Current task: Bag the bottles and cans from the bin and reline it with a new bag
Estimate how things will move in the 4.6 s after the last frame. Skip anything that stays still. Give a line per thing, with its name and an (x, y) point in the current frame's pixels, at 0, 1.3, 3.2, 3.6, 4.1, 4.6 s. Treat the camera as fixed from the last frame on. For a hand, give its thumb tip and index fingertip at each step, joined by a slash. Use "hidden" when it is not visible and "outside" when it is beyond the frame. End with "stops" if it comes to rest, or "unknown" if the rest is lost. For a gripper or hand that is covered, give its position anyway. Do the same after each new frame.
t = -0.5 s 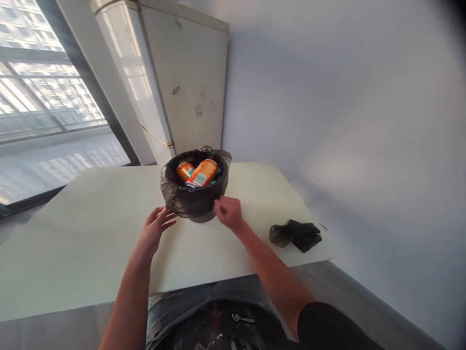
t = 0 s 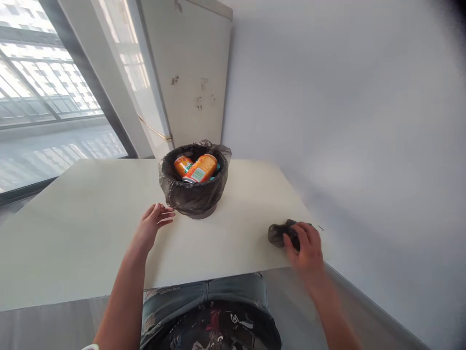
black trash bag of cans and bottles: (194, 185) (176, 156) (208, 158) (201, 156) (190, 151) (196, 160)
empty black bin liner: (289, 234) (258, 182) stops
left hand: (165, 202)/(167, 210) (111, 118)/(113, 114) (171, 162)/(173, 165) (169, 134)/(176, 139) (124, 113)/(135, 114) (185, 133)/(186, 121)
right hand: (286, 236)/(286, 233) (220, 146)/(227, 135) (240, 165)/(238, 158) (222, 157)/(223, 131) (237, 114)/(233, 133) (212, 134)/(210, 132)

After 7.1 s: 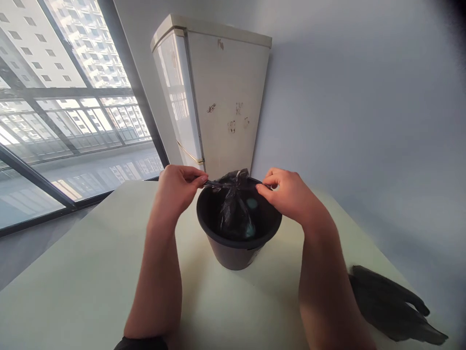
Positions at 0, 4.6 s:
black trash bag of cans and bottles: (237, 206) (325, 264)
empty black bin liner: (393, 306) outside
left hand: (211, 177)/(211, 179) (329, 343)/(323, 312)

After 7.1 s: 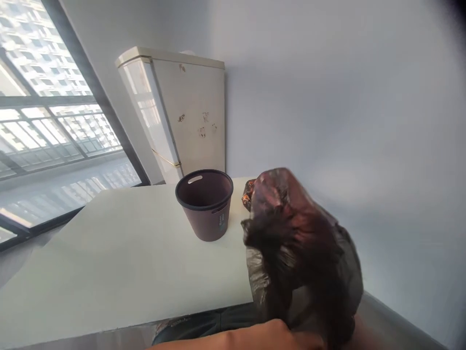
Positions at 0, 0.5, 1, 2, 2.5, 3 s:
empty black bin liner: hidden (189, 198) (187, 209) (204, 191) (212, 195) (210, 198)

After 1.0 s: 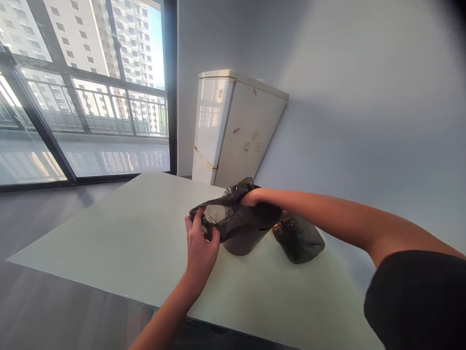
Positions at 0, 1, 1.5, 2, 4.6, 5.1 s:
empty black bin liner: (233, 214) (252, 203) (261, 211) (256, 213) (255, 217) (259, 213)
left hand: (212, 228)/(207, 209) (223, 214)/(225, 215) (235, 224)/(231, 209) (231, 226)/(229, 212) stops
right hand: (229, 195)/(232, 193) (260, 198)/(265, 197) (290, 199)/(293, 195) (281, 219)/(278, 212) unknown

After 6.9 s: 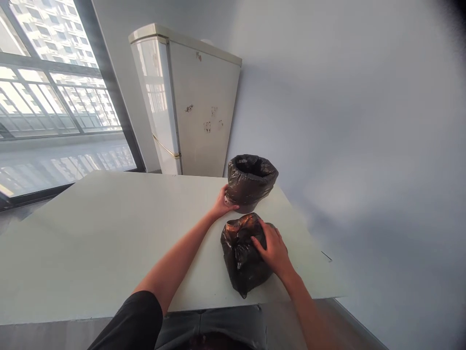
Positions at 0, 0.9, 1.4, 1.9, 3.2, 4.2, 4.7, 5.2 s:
black trash bag of cans and bottles: (245, 253) (191, 230) (192, 213) (197, 212) (197, 207) (196, 209) stops
left hand: (239, 206)/(229, 184) (168, 195)/(188, 197) (178, 195)/(179, 187) (188, 203)/(190, 204) (178, 194)/(179, 197) (180, 198)/(177, 194) (168, 193)/(165, 192) (179, 195)/(180, 195)
right hand: (253, 236)/(256, 219) (195, 207)/(192, 198) (205, 213)/(202, 210) (202, 218)/(203, 210) (206, 209)/(206, 209) (211, 205)/(211, 200) (223, 200)/(220, 199) (218, 208)/(215, 206)

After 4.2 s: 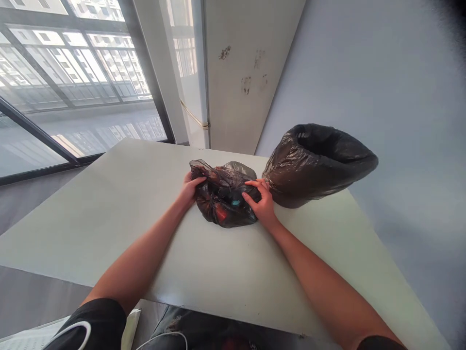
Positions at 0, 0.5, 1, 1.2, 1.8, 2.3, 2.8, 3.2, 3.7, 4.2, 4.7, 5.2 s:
black trash bag of cans and bottles: (226, 195) (221, 197) (223, 198) (223, 197) (224, 198) (224, 199) (221, 198) (223, 199) (224, 197) (223, 201) (225, 215) (225, 215)
clear plastic bottle with teal cap: hidden hidden hidden hidden hidden hidden hidden (228, 201) (228, 201) (223, 202) (228, 200) (212, 201)
left hand: (207, 178)/(204, 172) (194, 170)/(190, 168) (206, 174)/(206, 174) (206, 176)/(207, 174) (210, 178)/(210, 176) (209, 175)/(209, 175) (208, 172)/(207, 174) (208, 174)/(206, 173) (206, 184)/(207, 170) (209, 187)/(209, 166) (227, 202)/(234, 183) (231, 207)/(232, 183)
right hand: (245, 192)/(246, 185) (261, 187)/(257, 185) (252, 195)/(249, 192) (252, 198)/(249, 190) (241, 199)/(238, 203) (258, 187)/(251, 197) (235, 207)/(235, 212) (240, 209)/(223, 208) (250, 202)/(237, 183) (234, 205)/(224, 194) (237, 203)/(239, 189) (228, 216)/(240, 186)

